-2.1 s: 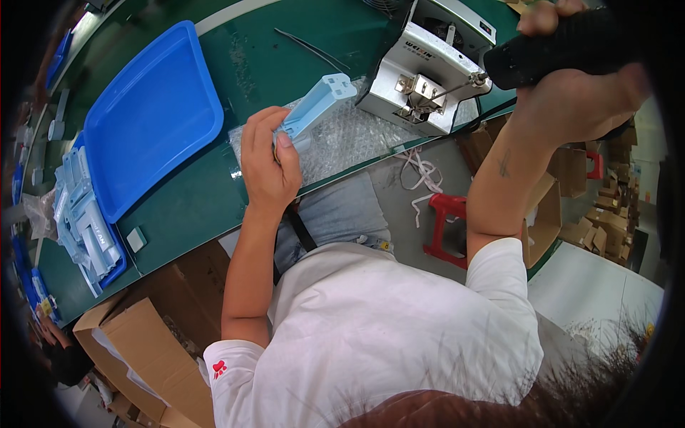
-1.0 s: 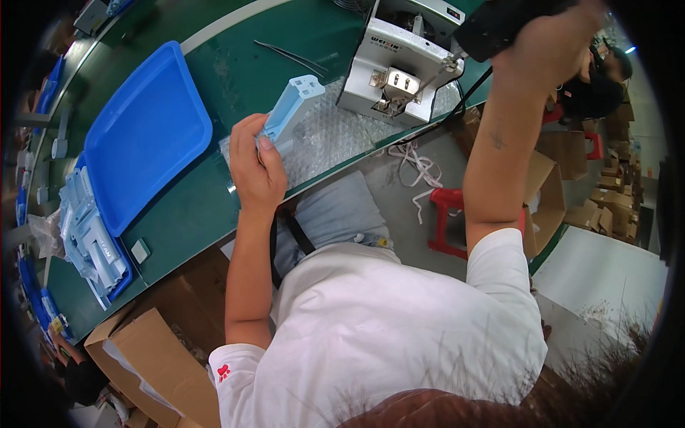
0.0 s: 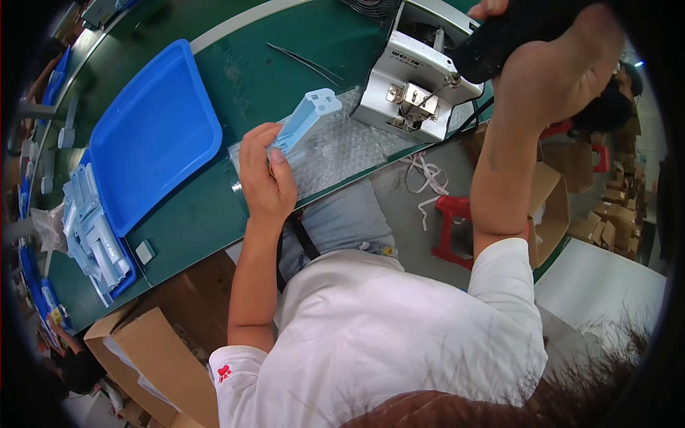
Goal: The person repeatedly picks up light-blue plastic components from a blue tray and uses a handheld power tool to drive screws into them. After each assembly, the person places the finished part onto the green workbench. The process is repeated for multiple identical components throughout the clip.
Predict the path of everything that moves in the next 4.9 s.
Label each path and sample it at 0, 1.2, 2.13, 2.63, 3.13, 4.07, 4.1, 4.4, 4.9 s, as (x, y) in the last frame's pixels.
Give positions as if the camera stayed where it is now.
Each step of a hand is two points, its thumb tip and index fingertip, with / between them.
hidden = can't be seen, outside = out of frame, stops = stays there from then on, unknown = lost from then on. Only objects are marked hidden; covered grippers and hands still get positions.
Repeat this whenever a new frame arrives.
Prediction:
black electric screwdriver: (516, 32) (429, 23) (569, 59) (537, 54) (453, 45) (460, 66) (460, 65) (531, 77) (543, 40)
light-blue plastic component: (303, 120) (320, 132) (307, 125) (308, 126) (324, 133) (329, 137) (329, 138) (314, 130) (311, 128)
left hand: (279, 148)/(281, 130) (288, 153)/(288, 133) (282, 148)/(288, 131) (284, 149)/(287, 131) (291, 153)/(296, 135) (294, 158)/(297, 138) (293, 157)/(297, 138) (286, 153)/(291, 134) (283, 150)/(288, 133)

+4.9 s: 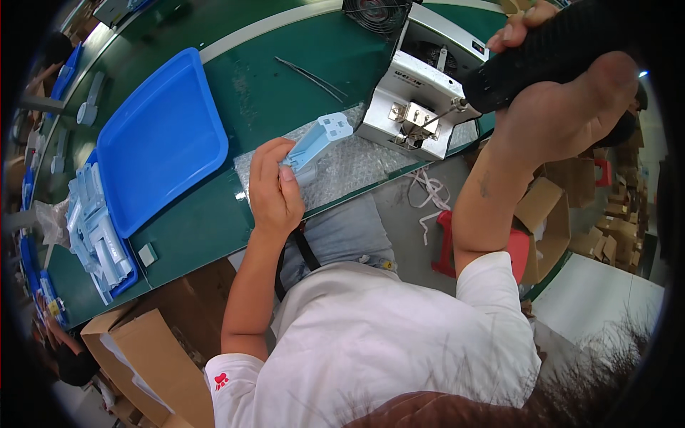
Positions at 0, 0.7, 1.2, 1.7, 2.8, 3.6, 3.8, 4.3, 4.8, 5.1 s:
black electric screwdriver: (541, 59) (470, 68) (456, 70) (469, 95) (498, 101) (552, 68) (568, 75) (549, 51) (501, 123) (451, 62)
light-blue plastic component: (315, 143) (336, 150) (340, 153) (346, 159) outside outside outside outside hidden hidden
light-blue plastic component: (90, 104) (90, 104) (90, 104) (90, 104) (90, 104) (107, 55) (149, 57) (328, 140) (332, 148) (335, 146)
left hand: (287, 164)/(293, 147) (300, 169)/(302, 151) (302, 170)/(303, 152) (305, 173)/(306, 155) outside/(173, 5) (121, 58)/(112, 64) (145, 73)/(156, 76) (291, 150)/(300, 145) (299, 158)/(309, 147) (301, 159)/(310, 148)
right hand: (641, 101)/(567, 20) (634, 113)/outside (612, 106)/outside (597, 133)/(499, 24) (612, 88)/(577, 35) (622, 97)/(546, 45) (627, 109)/(555, 31) unknown

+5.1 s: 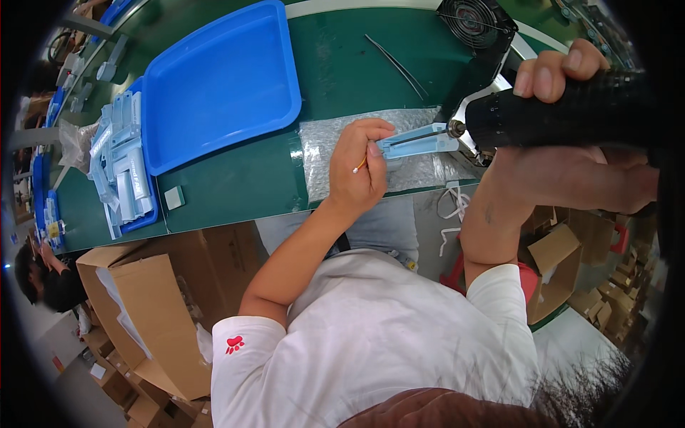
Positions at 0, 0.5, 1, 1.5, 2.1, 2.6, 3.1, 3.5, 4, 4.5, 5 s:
black electric screwdriver: (557, 113) (549, 120) (564, 126) (628, 146) (586, 182) (564, 133) (561, 158) (575, 133) (618, 141) (594, 159) (564, 139)
light-blue plastic component: (415, 142) (416, 142) (422, 148) (410, 138) (418, 149) (421, 155) (419, 153) (417, 145) (407, 134) (414, 141) (421, 145)

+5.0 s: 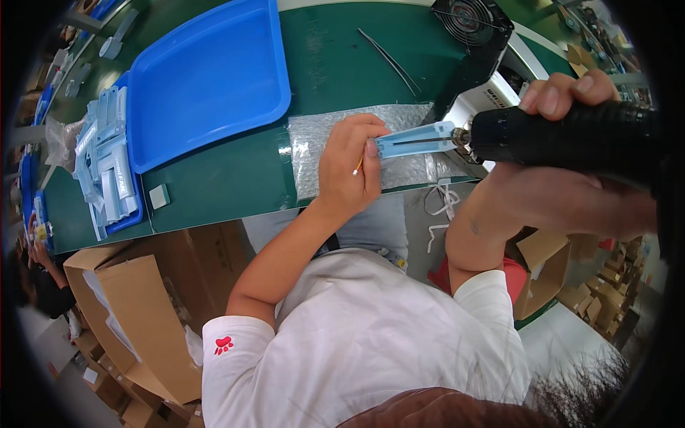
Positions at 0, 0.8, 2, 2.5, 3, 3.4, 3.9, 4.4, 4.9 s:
black electric screwdriver: (562, 137) (559, 143) (566, 147) hidden hidden hidden (629, 121) (612, 146) (621, 156)
light-blue plastic component: (413, 141) (418, 148) outside outside stops
light-blue plastic component: (117, 39) (117, 39) (117, 39) (117, 39) (123, 20) hidden (420, 109) (422, 126) (414, 128)
left hand: (369, 139)/(383, 132) (371, 141)/(385, 135) outside outside/(131, 1) (146, 24)/(141, 18) outside (350, 109)/(363, 100) (361, 122)/(375, 116) (361, 126)/(374, 120)
right hand: (651, 245)/(587, 89) (644, 241)/(587, 105) unknown

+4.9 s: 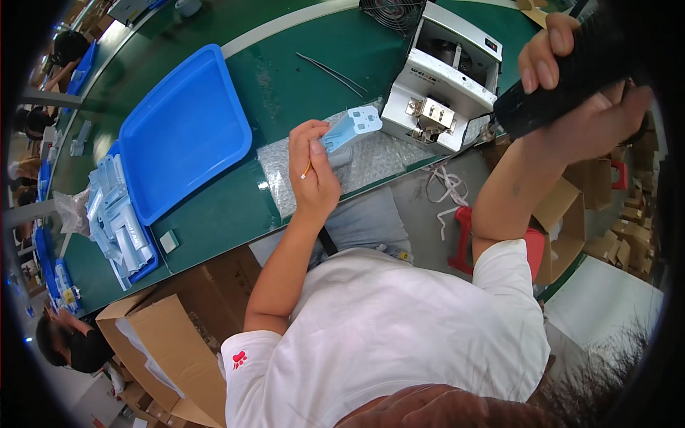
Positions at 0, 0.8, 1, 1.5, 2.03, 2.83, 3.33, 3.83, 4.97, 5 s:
black electric screwdriver: (567, 77) (546, 60) (530, 61) (510, 96) (462, 57) (453, 50) (558, 58) (525, 56) (479, 86) (479, 87)
light-blue plastic component: (346, 131) (345, 130) (347, 129) (358, 133) (367, 134) (364, 125) (339, 125) (337, 128) (373, 137) (372, 137)
left hand: (316, 140)/(328, 131) (316, 141)/(327, 131) (315, 142)/(327, 132) (320, 143)/(332, 133) (321, 143)/(334, 132) (332, 138)/(334, 130) (308, 143)/(320, 128) (313, 142)/(324, 130) (322, 142)/(336, 132) (322, 142)/(337, 133)

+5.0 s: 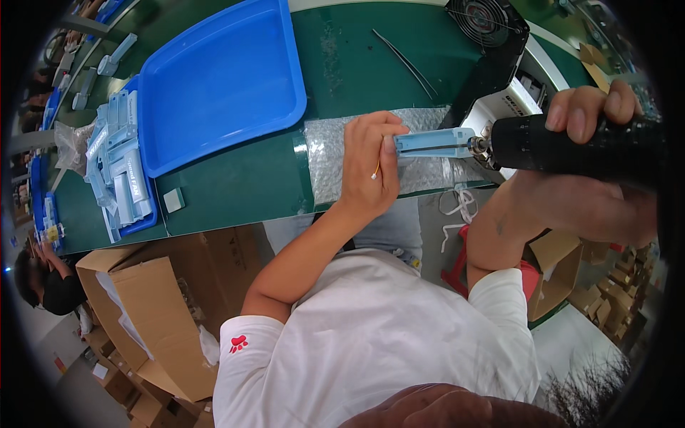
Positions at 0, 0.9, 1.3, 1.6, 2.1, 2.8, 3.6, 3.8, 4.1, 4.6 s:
black electric screwdriver: (573, 147) (633, 172) (629, 158) (606, 165) (578, 151) (574, 164) (578, 154) (574, 152) (572, 155) (650, 203)
light-blue plastic component: (431, 143) (409, 125) (406, 131) (415, 137) (436, 147) (439, 150) (441, 148) (440, 147) (439, 149) (401, 90)
left hand: (385, 136)/(401, 130) (378, 133)/(390, 125) (374, 136)/(387, 125) (380, 138)/(392, 129) (393, 140)/(405, 131) (396, 142)/(407, 132) (398, 141)/(407, 130) (397, 142)/(407, 130) (395, 142)/(406, 132) (360, 96)/(367, 92)

